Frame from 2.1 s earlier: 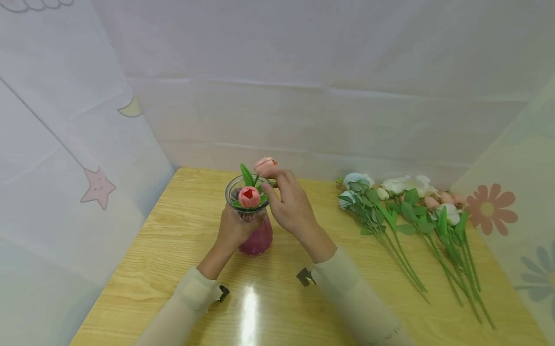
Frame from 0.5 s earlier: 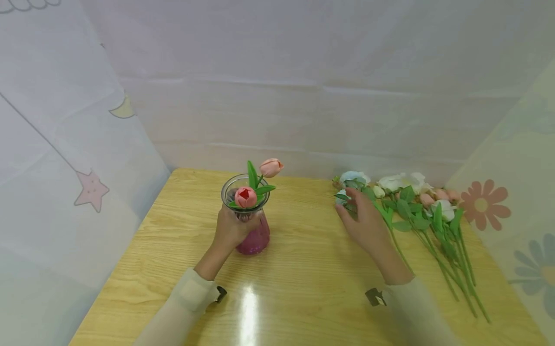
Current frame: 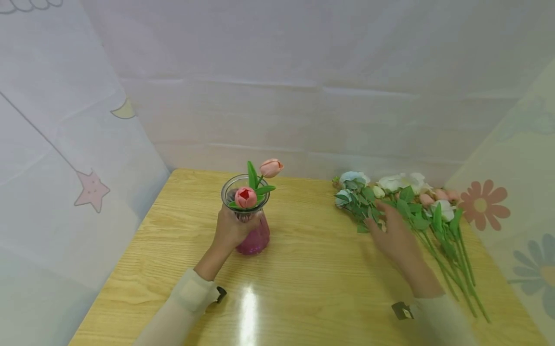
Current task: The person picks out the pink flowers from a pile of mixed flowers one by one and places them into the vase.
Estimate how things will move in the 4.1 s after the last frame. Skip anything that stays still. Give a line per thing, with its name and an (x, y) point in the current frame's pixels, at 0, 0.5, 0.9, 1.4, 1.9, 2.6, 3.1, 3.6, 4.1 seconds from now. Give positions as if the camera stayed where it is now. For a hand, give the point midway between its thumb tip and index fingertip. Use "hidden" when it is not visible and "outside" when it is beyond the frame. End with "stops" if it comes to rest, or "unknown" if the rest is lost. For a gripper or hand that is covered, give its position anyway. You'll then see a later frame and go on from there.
white rose with leafy stem: (423, 232) (423, 232) (423, 232) (423, 232) (424, 232) (426, 228) (414, 223) (394, 230) (393, 231)
right hand: (380, 209) (404, 219) (423, 228) (428, 234) (431, 241) (438, 236) (424, 233) (406, 237) (408, 235)

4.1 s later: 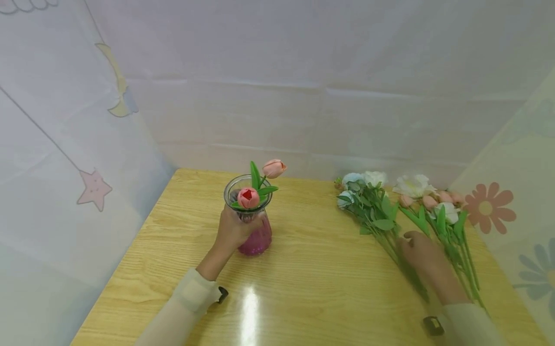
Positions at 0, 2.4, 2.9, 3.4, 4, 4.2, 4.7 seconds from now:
pink tulip: (423, 226) hidden (438, 231) (436, 220) (433, 204) (425, 197) (416, 190)

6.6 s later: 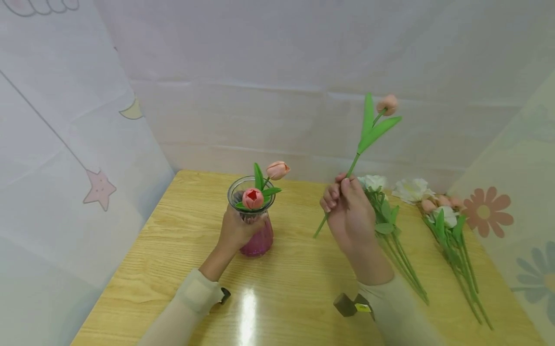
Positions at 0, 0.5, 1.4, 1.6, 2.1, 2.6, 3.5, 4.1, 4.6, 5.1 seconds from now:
pink tulip: (358, 155) (351, 146) (332, 136) (321, 140) (298, 154) (297, 169) (276, 176) stops
right hand: (351, 178) (337, 166) (311, 154) (301, 160) (280, 176) (274, 183) (276, 194) (293, 198) (321, 211) (357, 227)

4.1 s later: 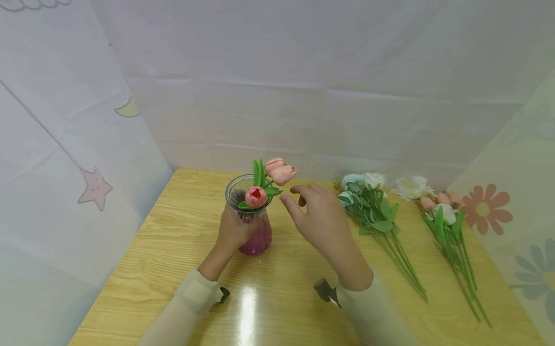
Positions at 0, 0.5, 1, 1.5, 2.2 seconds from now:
right hand: (292, 197) (320, 210) (356, 226) (394, 237) (441, 254)

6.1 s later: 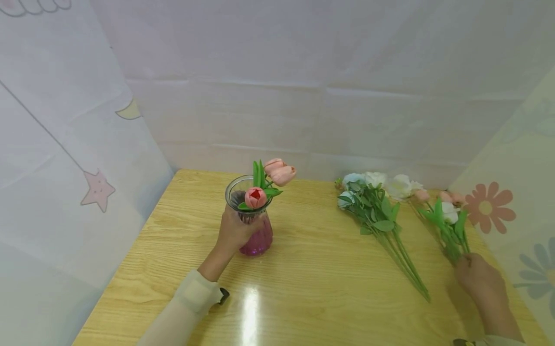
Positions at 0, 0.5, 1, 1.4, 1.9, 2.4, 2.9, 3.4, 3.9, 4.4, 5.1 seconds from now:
pink tulip: hidden (447, 231) (446, 229) (449, 225) (443, 219) (426, 208) (412, 194) (405, 181) (379, 164) (356, 152) (343, 141)

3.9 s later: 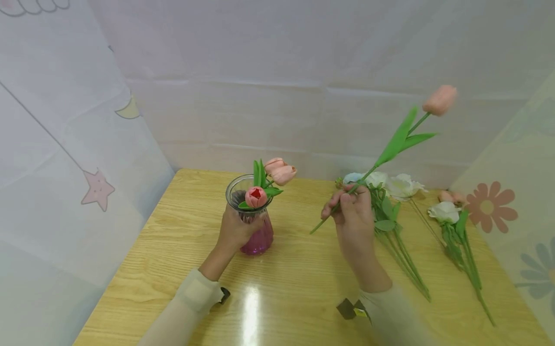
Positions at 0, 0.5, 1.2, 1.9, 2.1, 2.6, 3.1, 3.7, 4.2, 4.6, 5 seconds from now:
pink tulip: (380, 163) (357, 152) (343, 141) (334, 135) (327, 136) (308, 141) (298, 148) (292, 152) (294, 161) (291, 166) (295, 169)
right hand: (352, 193) (329, 180) (313, 169) (303, 162) (298, 163) (285, 170) (279, 178) (278, 179) (279, 181) (276, 187) (276, 186)

